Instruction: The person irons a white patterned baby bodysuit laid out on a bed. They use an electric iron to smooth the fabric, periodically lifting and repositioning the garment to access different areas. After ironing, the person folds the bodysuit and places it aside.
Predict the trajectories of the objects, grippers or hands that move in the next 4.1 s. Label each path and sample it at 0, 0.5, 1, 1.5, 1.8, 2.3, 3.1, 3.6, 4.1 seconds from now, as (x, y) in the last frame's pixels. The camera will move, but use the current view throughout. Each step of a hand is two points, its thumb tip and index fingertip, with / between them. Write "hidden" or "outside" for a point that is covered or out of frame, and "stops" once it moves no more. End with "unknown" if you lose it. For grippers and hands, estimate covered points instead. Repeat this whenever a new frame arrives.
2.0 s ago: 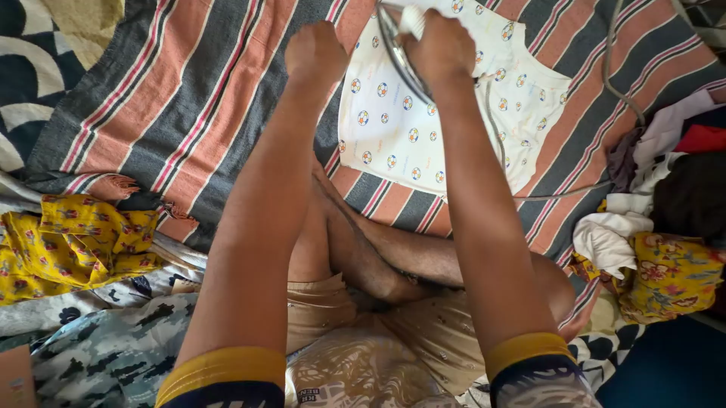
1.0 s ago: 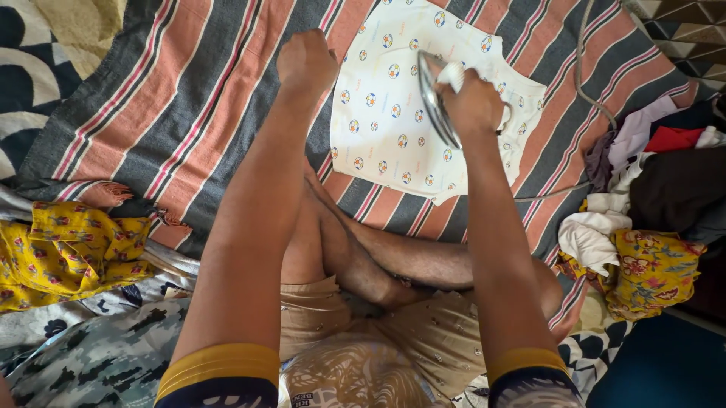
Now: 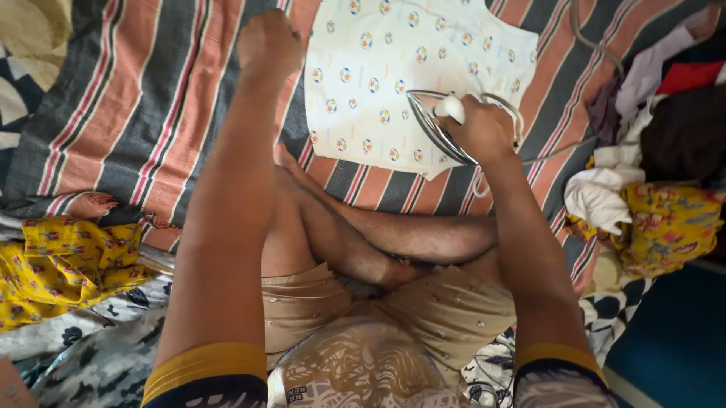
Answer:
left hand: (297, 31)/(282, 32) (291, 29)/(284, 31) (296, 29)/(285, 33) (302, 31)/(285, 32) (304, 32)/(286, 32) (304, 33)/(286, 36) (306, 57)/(290, 41) stops
right hand: (438, 122)/(461, 115) (441, 153)/(444, 141) (545, 142)/(566, 135) (490, 127)/(504, 109) (485, 145)/(498, 131) (457, 167)/(460, 149) (396, 163)/(394, 149) (395, 140)/(413, 129) (367, 156)/(378, 137)

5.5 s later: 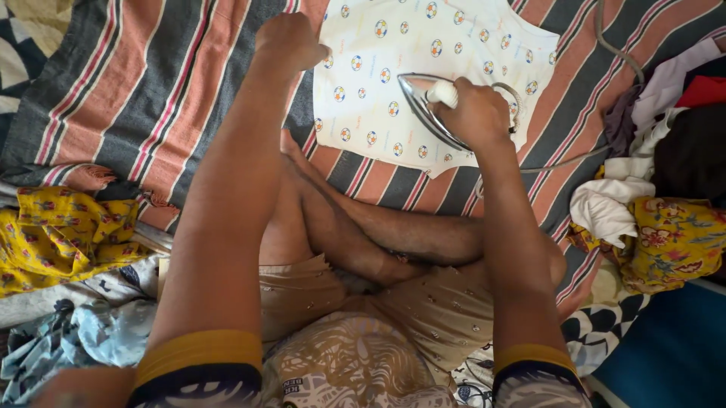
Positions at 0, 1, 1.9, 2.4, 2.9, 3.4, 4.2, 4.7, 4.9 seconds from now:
left hand: (325, 55)/(303, 41) (393, 9)/outside (518, 16)/(527, 7) unknown
right hand: (431, 107)/(455, 96) (521, 113)/(545, 102) (534, 81)/(556, 73) (528, 84)/(552, 74) (527, 90)/(547, 78) (521, 97)/(542, 88) (506, 78)/(529, 69) (518, 79)/(548, 75) (507, 92)/(532, 80)

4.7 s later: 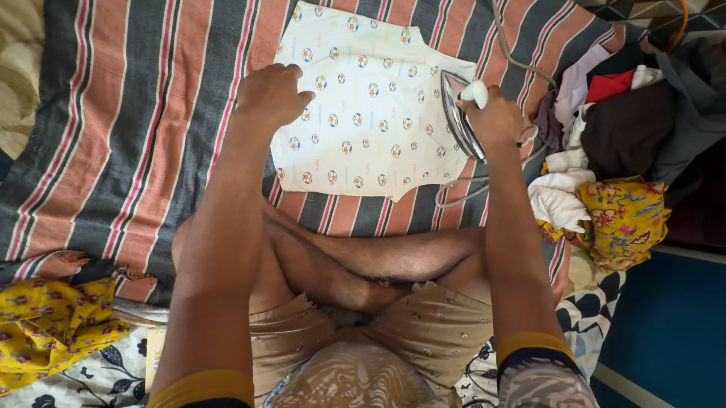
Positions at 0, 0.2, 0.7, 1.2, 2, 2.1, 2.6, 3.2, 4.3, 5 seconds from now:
left hand: (310, 95)/(295, 77) (310, 94)/(294, 76) (309, 94)/(293, 73) (311, 94)/(294, 73) (308, 92)/(291, 72) (307, 92)/(289, 74) (293, 72)/(272, 54) (292, 74)/(273, 57) (292, 75)/(272, 63) (286, 67)/(266, 53)
right hand: (456, 106)/(481, 98) (450, 119)/(469, 106) (449, 122)/(464, 107) (458, 106)/(480, 100) (431, 107)/(455, 100) (430, 99)/(455, 96) (412, 73)/(436, 72) (384, 69)/(406, 61) (354, 52)/(377, 48) (329, 55)/(348, 41)

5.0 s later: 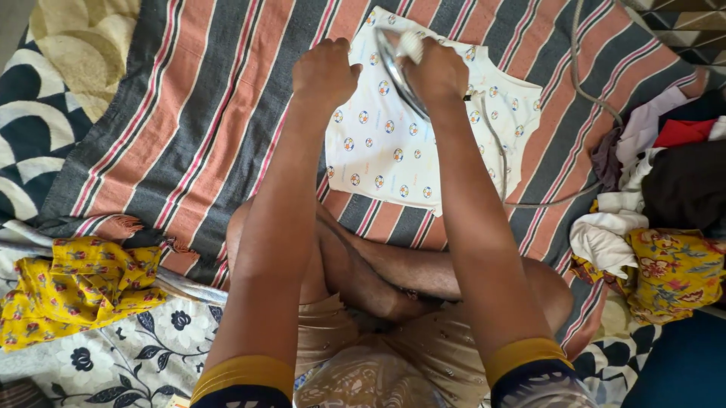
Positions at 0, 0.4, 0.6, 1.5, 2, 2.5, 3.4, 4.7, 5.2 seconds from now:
left hand: (358, 67)/(341, 51) (347, 36)/(334, 29) (336, 20)/(324, 20) (334, 18)/(324, 17) (335, 20)/(324, 19) (342, 31)/(330, 26) (351, 47)/(338, 37) (358, 63)/(350, 47) (361, 70)/(356, 52)
right hand: (399, 62)/(420, 51) (378, 125)/(387, 106) (376, 102)/(392, 86) (366, 100)/(385, 87) (388, 159)/(406, 144) (453, 142)/(480, 135) (448, 136)/(470, 126) (442, 159)/(447, 146) (455, 131)/(481, 130)

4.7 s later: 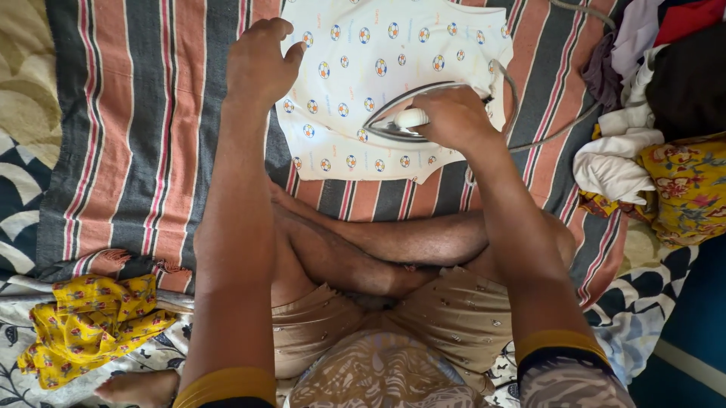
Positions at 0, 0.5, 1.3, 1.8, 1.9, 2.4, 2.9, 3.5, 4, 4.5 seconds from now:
left hand: (300, 46)/(287, 30) (305, 51)/(295, 33) (347, 50)/(352, 46) (288, 45)/(288, 48) (254, 48)/(253, 52) (345, 56)/(346, 55) (356, 54)/(358, 56) (177, 58)/(176, 62) (239, 36)/(231, 47) (217, 30)/(214, 40)
right hand: (418, 123)/(420, 108) (424, 89)/(454, 79) (430, 91)/(458, 76) (405, 110)/(430, 94) (392, 120)/(412, 101) (420, 98)/(445, 82) (418, 99)/(443, 83) (391, 138)/(399, 116) (385, 107)/(412, 91) (313, 115)/(337, 95)

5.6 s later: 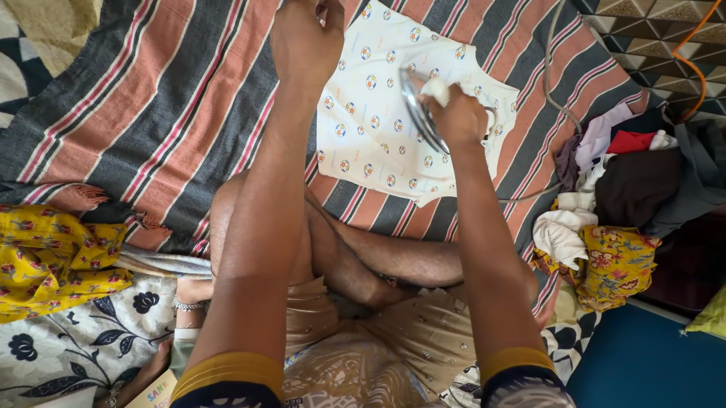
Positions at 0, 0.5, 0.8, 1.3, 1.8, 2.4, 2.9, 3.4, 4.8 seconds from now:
left hand: (334, 0)/(329, 3) (337, 3)/(332, 5) (336, 2)/(332, 4) (344, 5)/(335, 15) (350, 16)/(341, 23) (368, 29)/(354, 35) (371, 41)/(357, 43) (389, 171)/(391, 164) (381, 186)/(382, 185)
right hand: (422, 99)/(447, 100) (384, 67)/(411, 62) (387, 46)/(413, 50) (452, 96)/(473, 104) (476, 155)/(497, 152) (494, 143)/(513, 140) (451, 178)/(460, 161) (468, 159)/(490, 151) (457, 168)/(472, 153)

